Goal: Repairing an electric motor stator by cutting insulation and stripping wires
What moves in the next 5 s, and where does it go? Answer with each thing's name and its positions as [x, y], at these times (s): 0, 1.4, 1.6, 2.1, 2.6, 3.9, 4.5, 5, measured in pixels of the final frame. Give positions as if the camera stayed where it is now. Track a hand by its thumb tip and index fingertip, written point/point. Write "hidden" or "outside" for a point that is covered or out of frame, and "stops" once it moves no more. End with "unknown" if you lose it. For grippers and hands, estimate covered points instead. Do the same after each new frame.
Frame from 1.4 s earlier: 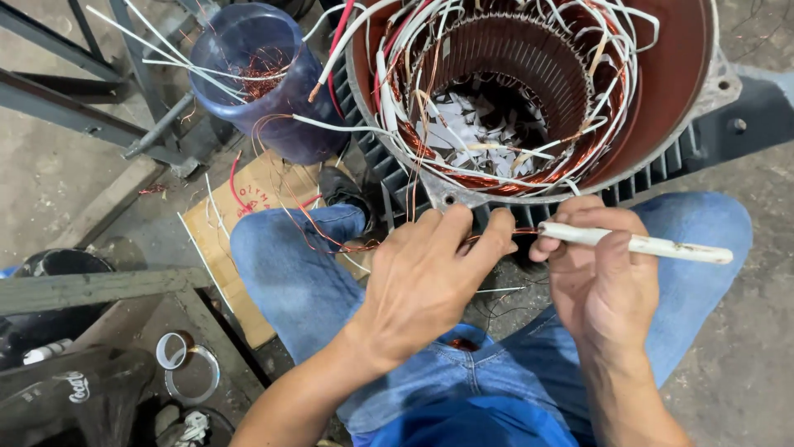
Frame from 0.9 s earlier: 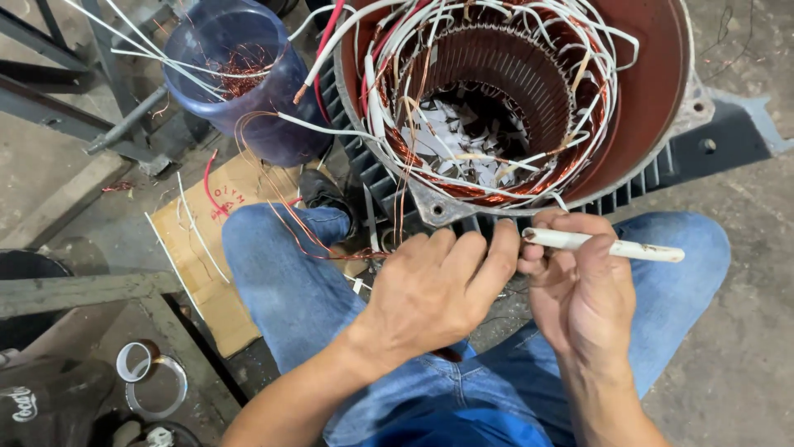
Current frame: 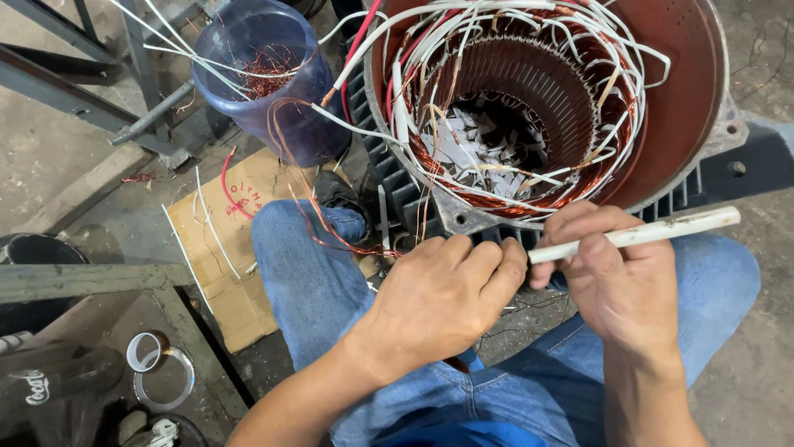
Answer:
white insulation sleeve: [635, 235] [677, 279] [669, 249] [727, 288] [750, 300] outside outside [752, 163]
bunch of copper winding leads: [385, 253] [547, 259] [466, 242] [587, 294] [519, 233] [656, 178] [655, 153] [615, 179]
left hand: [509, 271]/[514, 247] [509, 269]/[514, 259] [573, 314]/[571, 302] [556, 292]/[551, 281] [635, 303]/[621, 306] [566, 198]/[594, 161] [587, 171]/[607, 153] [614, 196]/[609, 205]
right hand: [587, 242]/[558, 238] [611, 282]/[597, 261] [625, 263]/[601, 262] [664, 298]/[643, 281] [719, 320]/[675, 306] outside outside [781, 135]/[685, 164]

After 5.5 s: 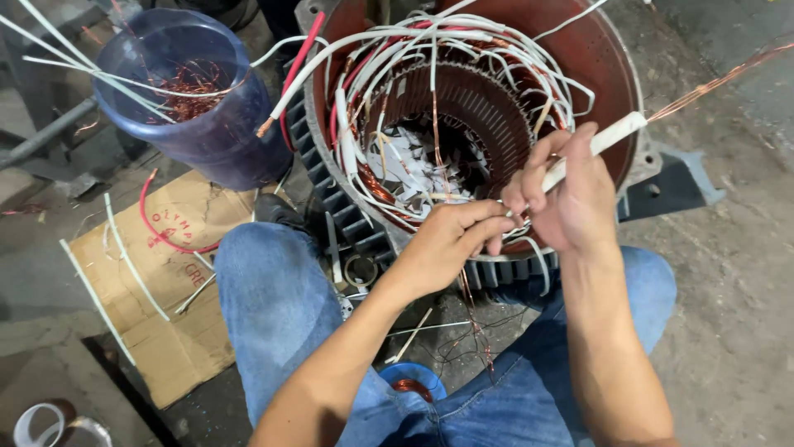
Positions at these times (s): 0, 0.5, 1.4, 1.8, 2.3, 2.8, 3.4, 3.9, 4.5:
white insulation sleeve: [593, 147] [535, 178] [485, 174] [452, 178] [492, 204] [449, 126] [377, 178] [381, 171] [385, 175]
bunch of copper winding leads: [682, 102] [647, 146] [555, 150] [518, 146] [569, 161] [488, 83] [367, 100] [388, 109] [387, 116]
left hand: [506, 221]/[518, 234] [498, 210]/[506, 192] [492, 190]/[504, 157] [460, 196]/[471, 181] [491, 215]/[508, 203] [451, 136]/[465, 125] [371, 89]/[363, 90] [404, 89]/[405, 67] [407, 81]/[399, 56]
right hand: [600, 130]/[531, 156] [553, 147]/[500, 128] [671, 142]/[602, 151] [605, 137]/[554, 129] [628, 136]/[576, 133] [478, 173]/[455, 168] [413, 112]/[403, 112] [391, 115]/[387, 119] [395, 114]/[390, 110]

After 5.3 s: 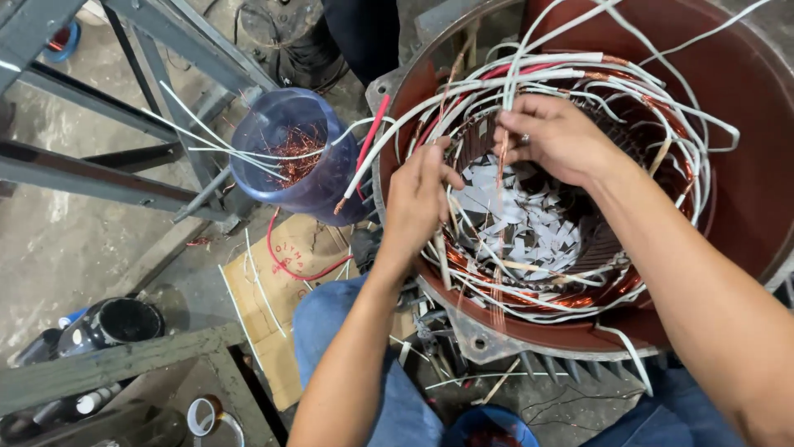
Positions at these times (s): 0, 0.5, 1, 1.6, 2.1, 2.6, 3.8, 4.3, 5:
white insulation sleeve: [443, 261] [458, 261] [456, 262] [454, 264] [451, 257] [448, 257] [446, 265] [441, 263] [431, 277]
bunch of copper winding leads: [502, 155] [486, 158] [473, 152] [472, 142] [473, 142] [472, 139] [469, 140] [464, 139] [443, 167]
left hand: [433, 149]/[449, 141] [475, 152]/[490, 144] [468, 149]/[488, 141] [470, 150]/[488, 152] [466, 151]/[486, 149] [461, 149]/[484, 143] [463, 150]/[478, 151] [459, 153]/[475, 162] [440, 175]/[445, 175]
right hand: [502, 115]/[501, 125] [494, 133]/[491, 122] [470, 132]/[468, 118] [475, 133]/[468, 126] [476, 129]/[468, 121] [476, 119]/[470, 114] [494, 172]/[528, 70] [501, 145]/[487, 118] [453, 148]/[448, 143]

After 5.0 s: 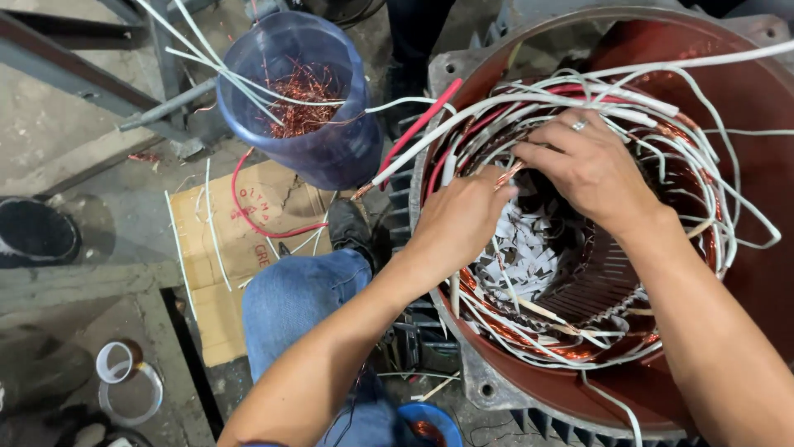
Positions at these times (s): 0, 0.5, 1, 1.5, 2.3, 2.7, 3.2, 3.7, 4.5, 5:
white insulation sleeve: [454, 292] [452, 288] [452, 270] [475, 236] [479, 276] [472, 241] [468, 254] [470, 265] [480, 263] [478, 260]
bunch of copper winding leads: [506, 176] [512, 171] [503, 172] hidden hidden hidden [501, 130] [516, 137] [527, 159] [535, 144]
blue spool of copper wire: [429, 427] [429, 427] [429, 427] [429, 427] [465, 401] [463, 389] [471, 398] stops
left hand: [505, 187]/[503, 185] [506, 185]/[489, 193] [481, 185]/[477, 193] [478, 233]/[477, 237] [446, 199]/[448, 200] [482, 174]/[487, 174] [501, 155]/[493, 159] [515, 151]/[494, 154] [520, 151]/[539, 164] [528, 151]/[528, 164]
right hand: [525, 159]/[520, 151] [529, 167]/[516, 150] [538, 177]/[528, 151] outside [469, 425]/[473, 436] [475, 439]/[470, 425] outside [549, 142]/[544, 107] [551, 130]/[542, 116] [576, 131]/[595, 76]

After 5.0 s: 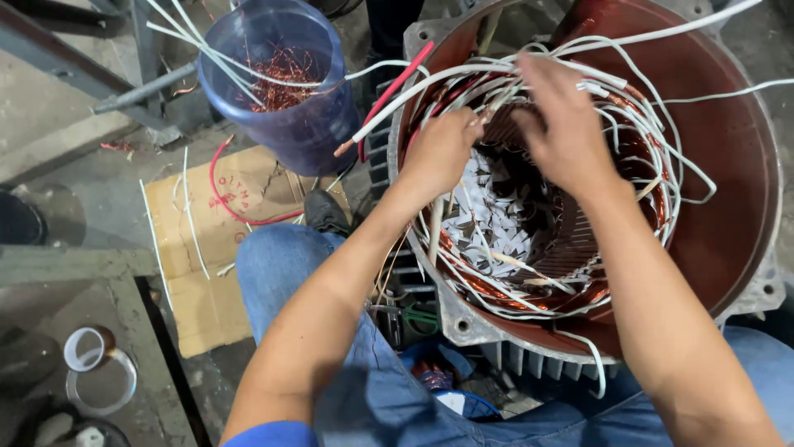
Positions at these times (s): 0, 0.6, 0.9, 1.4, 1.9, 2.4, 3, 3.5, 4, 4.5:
white insulation sleeve: [435, 232] [431, 236] [434, 244] [434, 244] [444, 239] [445, 241] [451, 234] [453, 234] [449, 245] [458, 236]
bunch of copper winding leads: [481, 120] [442, 118] [473, 107] [479, 104] [498, 116] [497, 127] [498, 128] [504, 124] [505, 122] [510, 121]
left hand: [476, 127]/[476, 139] [457, 140]/[469, 137] [465, 124]/[460, 118] [461, 122]/[460, 111] [500, 127]/[500, 129] [485, 122]/[503, 143] [486, 118]/[506, 142] [495, 119]/[511, 144] [506, 127]/[506, 144] [501, 115]/[521, 135]
right hand: [515, 106]/[525, 52] [488, 162]/[426, 119] [599, 70]/outside [575, 60]/[631, 6] [514, 97]/[501, 111] [512, 98]/[504, 102] [513, 96]/[508, 100] [514, 98]/[509, 101] [520, 95]/[513, 100] [525, 89]/[518, 95]

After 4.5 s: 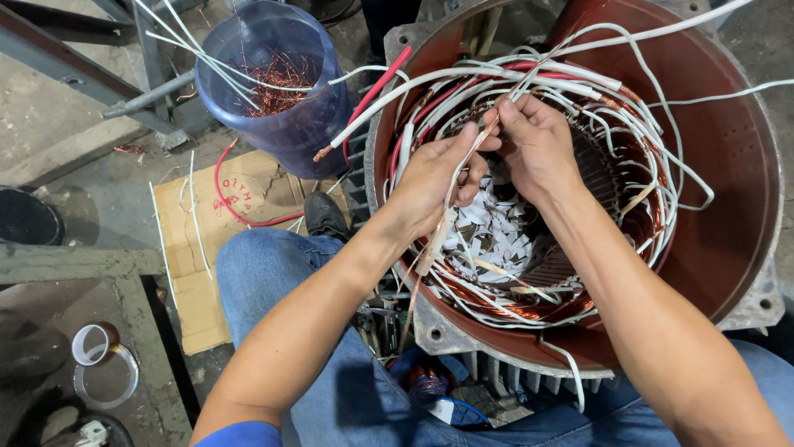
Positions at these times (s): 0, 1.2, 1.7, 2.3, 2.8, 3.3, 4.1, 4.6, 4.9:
white insulation sleeve: [432, 248] [434, 258] [435, 256] [435, 253] [459, 247] [459, 251] [443, 256] [443, 264] [441, 266]
bunch of copper winding leads: [485, 132] [490, 137] [482, 140] [488, 134] [509, 138] [509, 141] [490, 145] [474, 162] [474, 154]
thick white cable with stripped end: [395, 93] [395, 93] [395, 93] [395, 93] [395, 93] [395, 93] [446, 79] [469, 65] [492, 58]
left hand: [472, 126]/[495, 146] [485, 141]/[502, 150] [478, 139]/[494, 149] [481, 137]/[499, 151] [260, 254]/[276, 254] [238, 321]/[236, 312] [427, 109]/[414, 110] [480, 73]/[486, 83] [509, 70]/[504, 66]
right hand: [501, 99]/[496, 104] [493, 114]/[496, 108] [494, 114]/[479, 123] [498, 118]/[485, 123] [515, 122]/[505, 126] [516, 127]/[506, 133] [503, 128]/[487, 133] [481, 141]/[469, 150] [481, 141]/[472, 155]

